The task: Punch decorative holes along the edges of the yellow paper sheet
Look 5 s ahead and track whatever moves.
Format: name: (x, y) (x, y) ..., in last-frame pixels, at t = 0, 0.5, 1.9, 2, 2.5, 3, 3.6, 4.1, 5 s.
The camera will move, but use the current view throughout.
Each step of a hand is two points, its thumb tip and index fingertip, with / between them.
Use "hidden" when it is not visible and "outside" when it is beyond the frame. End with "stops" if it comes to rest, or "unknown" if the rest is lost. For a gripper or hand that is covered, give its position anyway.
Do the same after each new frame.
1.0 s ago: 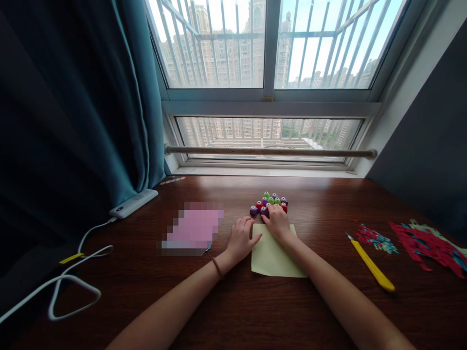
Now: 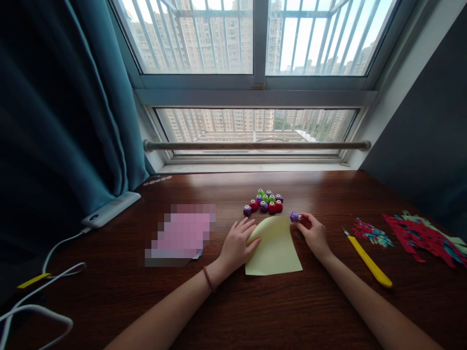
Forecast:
purple craft punch: (295, 217) (295, 217) (293, 216) (293, 216) (292, 218) (291, 219) (289, 220) (288, 225) (289, 226)
left hand: (258, 239)/(259, 227) (259, 238)/(259, 226) (257, 237)/(258, 227) (258, 237)/(258, 227) (257, 237)/(258, 228) (257, 237)/(258, 229) (258, 239)/(259, 232) (260, 245)/(256, 223) (262, 246)/(267, 237)
right hand: (295, 222)/(298, 216) (294, 222)/(297, 216) (294, 222)/(296, 215) (294, 222)/(296, 216) (296, 222)/(294, 215) (294, 223)/(293, 217) (295, 224)/(291, 217) (293, 228)/(288, 221) (292, 230)/(288, 223)

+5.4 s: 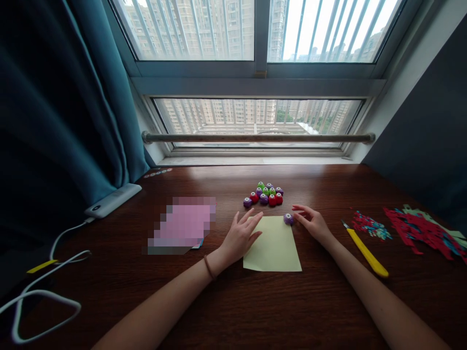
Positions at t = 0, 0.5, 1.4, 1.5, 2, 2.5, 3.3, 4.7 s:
purple craft punch: (288, 219) (288, 219) hidden hidden hidden hidden (290, 218) (315, 196)
left hand: (260, 232)/(264, 215) (289, 230)/(294, 212) (289, 233)/(289, 217) (289, 233)/(288, 218) (289, 235)/(289, 219) (290, 236)/(290, 217) (287, 234)/(291, 211) (288, 238)/(284, 211)
right hand: (294, 215)/(292, 207) (301, 208)/(297, 205) (293, 193)/(293, 191) (293, 193)/(292, 191) (290, 196)/(291, 195) (289, 199)/(289, 196) (290, 223)/(288, 208) (321, 196)/(313, 197)

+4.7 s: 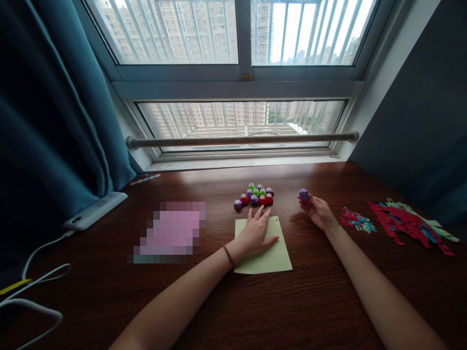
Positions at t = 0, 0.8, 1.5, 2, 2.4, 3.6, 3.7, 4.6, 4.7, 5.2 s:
purple craft punch: (304, 195) (315, 195) stops
right hand: (309, 195)/(303, 196) (314, 200)/(315, 201) (283, 217)/(281, 219) (278, 219)/(280, 219) (278, 219)/(280, 219) unknown

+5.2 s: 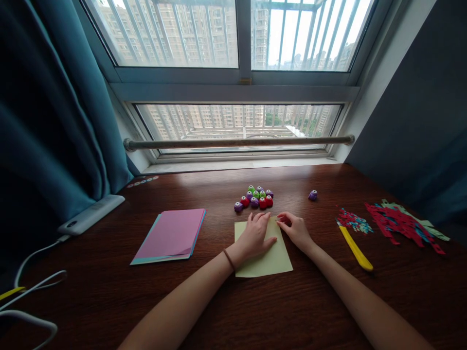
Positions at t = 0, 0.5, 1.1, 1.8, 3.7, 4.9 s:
left hand: (276, 239)/(273, 215) (276, 239)/(272, 215) (276, 240)/(272, 216) (276, 240)/(272, 215) (261, 243)/(259, 224) (261, 245)/(258, 226)

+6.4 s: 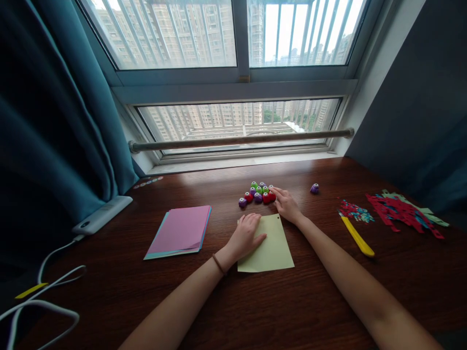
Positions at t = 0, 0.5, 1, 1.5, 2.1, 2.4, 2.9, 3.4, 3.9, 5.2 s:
red craft punch: (271, 196) (280, 201) (289, 210) (286, 214) (284, 216) (285, 216) (285, 215) (285, 216) (283, 217) (281, 221)
right hand: (277, 201)/(270, 189) (278, 202)/(277, 195) (287, 212)/(288, 205) (285, 219)/(286, 212) (283, 221)/(285, 216) (283, 221)/(285, 214) (284, 220)/(284, 214) (284, 221)/(285, 215) (284, 222)/(282, 216) (282, 226)/(283, 219)

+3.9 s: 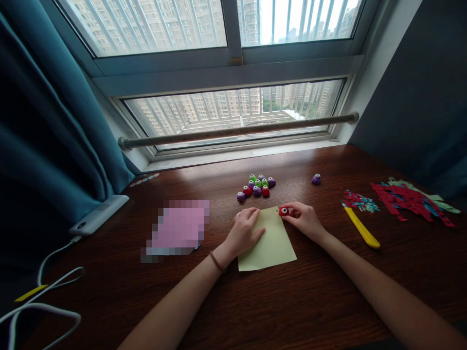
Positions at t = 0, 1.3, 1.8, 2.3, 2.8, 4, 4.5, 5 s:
left hand: (264, 229)/(262, 212) (264, 229)/(263, 214) (264, 229)/(263, 214) (264, 230)/(263, 214) (268, 228)/(266, 206) (280, 242)/(282, 214) stops
right hand: (284, 215)/(282, 209) (282, 219)/(283, 213) (284, 219)/(281, 207) (282, 219)/(281, 208) (282, 218)/(281, 205) (279, 192)/(275, 191) (273, 194)/(277, 189) (272, 194)/(277, 192)

